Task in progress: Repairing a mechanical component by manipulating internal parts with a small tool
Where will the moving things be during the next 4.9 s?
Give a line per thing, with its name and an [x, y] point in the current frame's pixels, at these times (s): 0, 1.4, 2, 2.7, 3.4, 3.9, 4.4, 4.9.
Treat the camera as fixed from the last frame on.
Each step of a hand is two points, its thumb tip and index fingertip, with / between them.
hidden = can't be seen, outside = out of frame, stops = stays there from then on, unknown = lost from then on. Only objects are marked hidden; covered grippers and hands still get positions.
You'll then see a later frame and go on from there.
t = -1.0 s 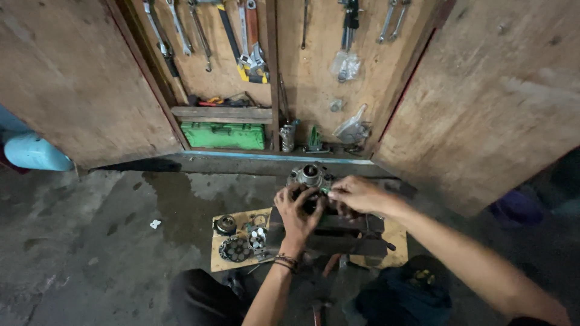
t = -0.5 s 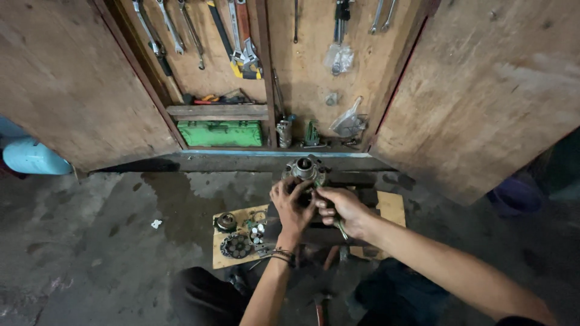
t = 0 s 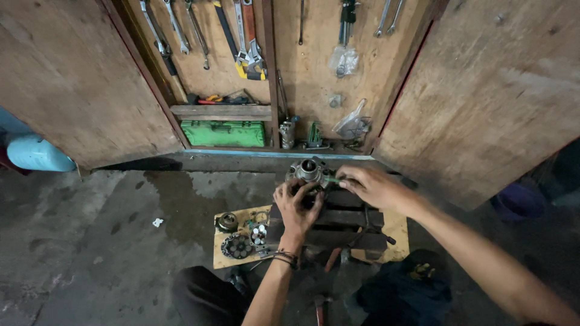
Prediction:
small green-marked wrench: [341, 181] [325, 179] [334, 188] [336, 194] [340, 198] [337, 207] [331, 223] [341, 220]
left hand: [322, 192]/[317, 184] [321, 197]/[316, 189] [320, 195]/[317, 188] [326, 202]/[319, 190] [316, 213]/[316, 159] [321, 211]/[311, 169] stops
right hand: [344, 177]/[338, 175] [332, 176]/[325, 176] [335, 192]/[337, 198] [341, 195]/[335, 190] [338, 197]/[340, 201] [329, 198]/[340, 207] [309, 212]/[325, 212] [323, 199]/[328, 207]

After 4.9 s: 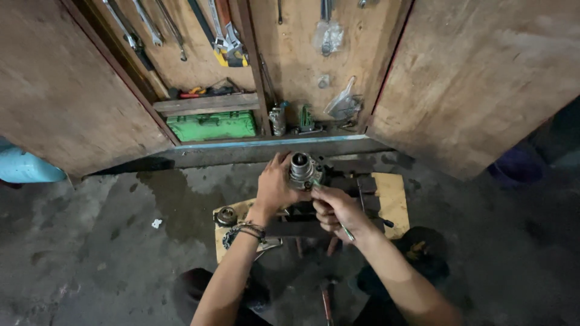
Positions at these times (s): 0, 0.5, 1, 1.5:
small green-marked wrench: [332, 210] [368, 211] [347, 171] [332, 160]
left hand: [311, 197]/[298, 157] [296, 193]/[305, 150] [310, 184]/[281, 128] [323, 178]/[318, 159]
right hand: [312, 189]/[317, 198] [356, 193]/[351, 201] [351, 172]/[348, 166] [337, 157]/[327, 151]

